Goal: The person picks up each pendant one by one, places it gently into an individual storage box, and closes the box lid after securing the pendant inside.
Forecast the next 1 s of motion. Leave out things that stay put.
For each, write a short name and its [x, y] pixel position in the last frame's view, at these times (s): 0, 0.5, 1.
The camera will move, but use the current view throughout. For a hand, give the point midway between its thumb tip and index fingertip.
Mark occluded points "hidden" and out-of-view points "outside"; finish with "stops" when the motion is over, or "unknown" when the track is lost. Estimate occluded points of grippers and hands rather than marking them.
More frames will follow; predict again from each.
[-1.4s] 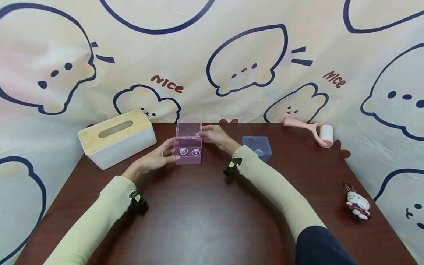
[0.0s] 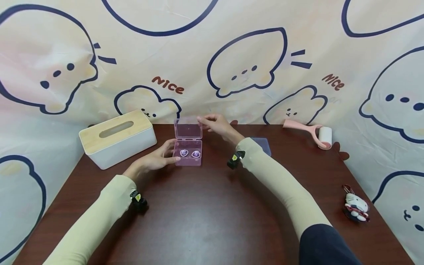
right hand: [194, 119] [192, 128] [191, 144]

